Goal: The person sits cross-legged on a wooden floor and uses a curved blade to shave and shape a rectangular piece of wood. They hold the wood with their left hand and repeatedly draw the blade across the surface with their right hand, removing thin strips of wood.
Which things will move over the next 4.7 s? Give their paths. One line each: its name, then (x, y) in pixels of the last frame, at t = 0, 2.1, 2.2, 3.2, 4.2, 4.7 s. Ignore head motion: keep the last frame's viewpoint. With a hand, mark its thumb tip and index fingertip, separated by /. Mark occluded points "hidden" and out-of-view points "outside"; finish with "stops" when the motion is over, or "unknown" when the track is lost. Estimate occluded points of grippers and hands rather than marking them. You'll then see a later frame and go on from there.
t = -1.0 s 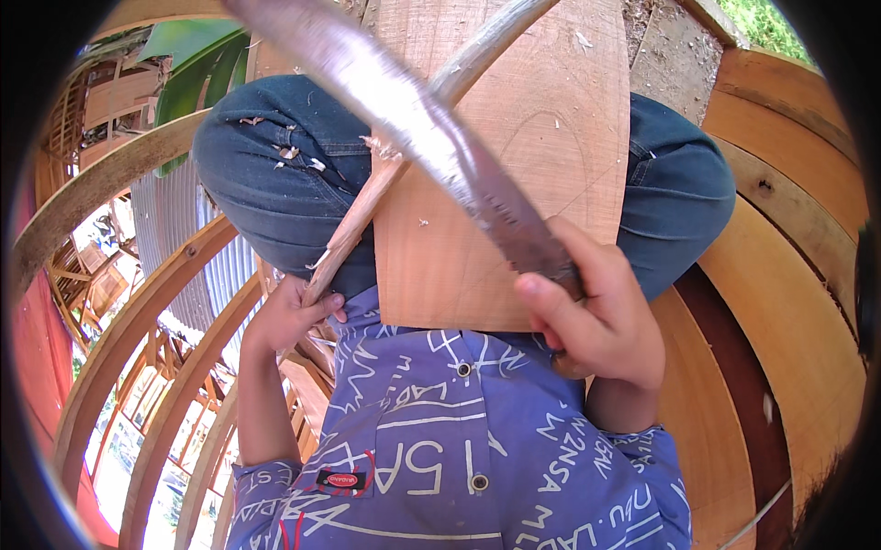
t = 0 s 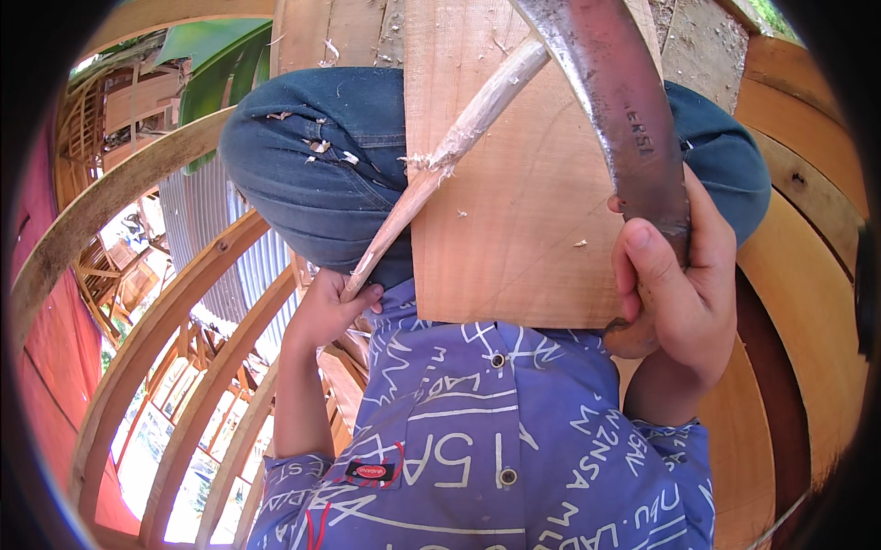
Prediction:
curved steel machete: (617, 76) hidden hidden (743, 40) (715, 35) hidden
long carved wooden stick: (443, 158) (537, 148) (550, 164) (527, 159) (556, 139) (576, 153)
left hand: (380, 290)/(375, 304) (400, 299)/(395, 310) (400, 300)/(395, 310) (411, 291)/(383, 299) (430, 294)/(395, 302) (433, 297)/(393, 303)
right hand: (632, 218)/(613, 175) (758, 119)/(775, 131) (759, 124)/(775, 136) (726, 124)/(741, 141) (767, 194)/(781, 204) (770, 208)/(781, 239)

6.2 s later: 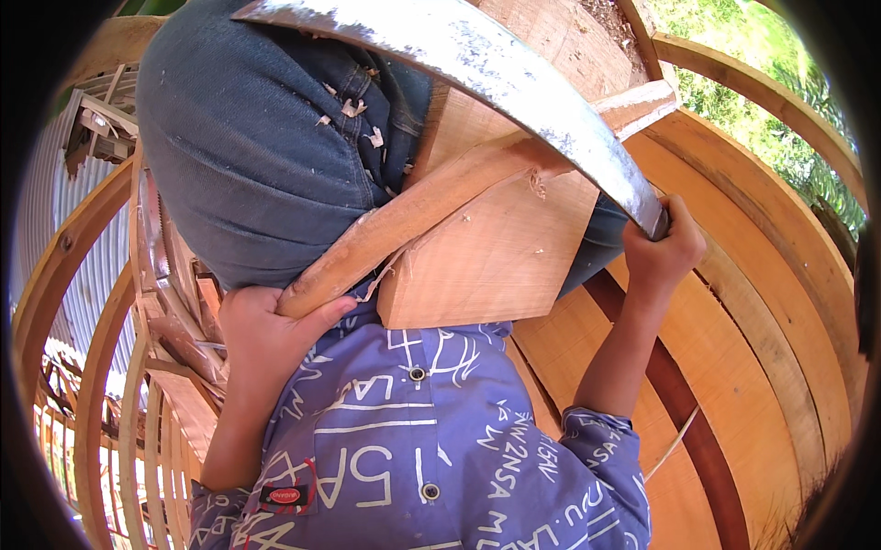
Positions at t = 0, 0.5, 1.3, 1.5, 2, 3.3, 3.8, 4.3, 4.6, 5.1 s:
curved steel machete: (516, 80) (562, 92) (563, 87) (685, 93) (421, 93) (477, 93) (571, 87) (450, 108) (472, 97) (699, 95)
long carved wooden stick: (507, 158) (469, 141) (454, 134) (458, 136) (396, 148) (457, 150) (467, 134) (412, 143) (440, 142) (463, 131)
left hand: (334, 302)/(290, 317) (318, 300)/(273, 316) (314, 298)/(264, 322) (309, 298)/(262, 320) (295, 298)/(256, 322) (329, 292)/(275, 315) (320, 295)/(268, 319) (298, 298)/(256, 323) (309, 297)/(260, 317) (315, 302)/(259, 306)
right hand: (647, 194)/(655, 212) (600, 195)/(614, 206) (633, 183)/(646, 192) (660, 190)/(666, 205) (574, 197)/(588, 176) (622, 187)/(634, 198) (649, 190)/(656, 201) (581, 184)/(597, 188) (606, 175)/(623, 186) (680, 195)/(683, 217)

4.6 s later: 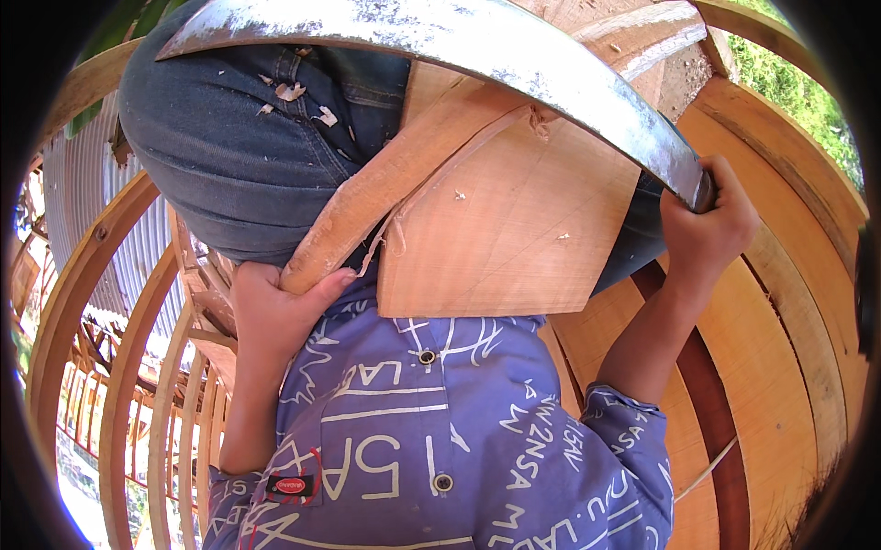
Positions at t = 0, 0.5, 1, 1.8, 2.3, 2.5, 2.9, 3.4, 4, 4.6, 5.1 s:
curved steel machete: (523, 58) (779, 82) (480, 16) (454, 8) (489, 18) outside hidden outside outside hidden hidden
long carved wooden stick: (489, 107) (515, 95) (452, 85) (330, 82) (300, 84) (320, 50) (332, 35) (328, 24) (342, 38) (348, 47) (359, 41)
left hand: (346, 273)/(298, 291) (351, 278)/(297, 280) (324, 266)/(291, 286) (290, 251)/(274, 288) (284, 242)/(275, 280) (283, 241)/(275, 281) (280, 240)/(273, 290) (275, 227)/(271, 276) (290, 222)/(278, 265) (286, 236)/(278, 268) (286, 247)/(275, 242)
right hand: (676, 159)/(695, 174) (754, 193)/(754, 217) (659, 128)/(678, 116) (597, 80)/(609, 64) (609, 78)/(621, 73) (626, 71)/(636, 69) (660, 56)/(659, 55) (618, 39)/(618, 33) (622, 6)/(628, 3) outside/(614, 12) outside/(607, 15)

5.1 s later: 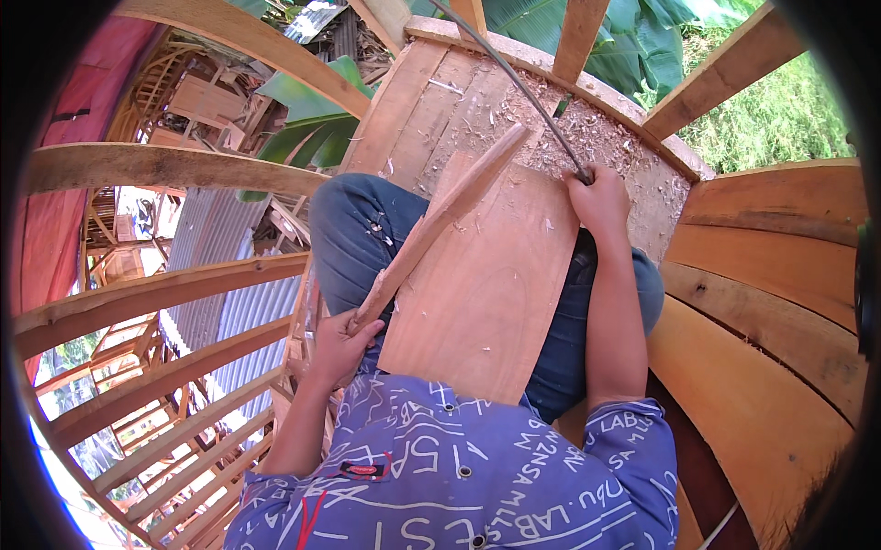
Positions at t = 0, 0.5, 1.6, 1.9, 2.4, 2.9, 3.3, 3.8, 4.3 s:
curved steel machete: (526, 91) (519, 98) (517, 118) (441, 183) (456, 168) (539, 91) (573, 85) (473, 145) (557, 131)
long carved wooden stick: (440, 217) (461, 227) (472, 240) (469, 233) (456, 217) (460, 209) (455, 210) (447, 217) (458, 201)
right hand: (567, 174)/(579, 184) (584, 184)/(597, 189) (610, 193)/(614, 187) (559, 202)/(566, 195) (561, 202)/(567, 194) (601, 188)/(611, 190) (617, 182)/(626, 190) (582, 187)/(592, 190) (619, 195)/(625, 199)

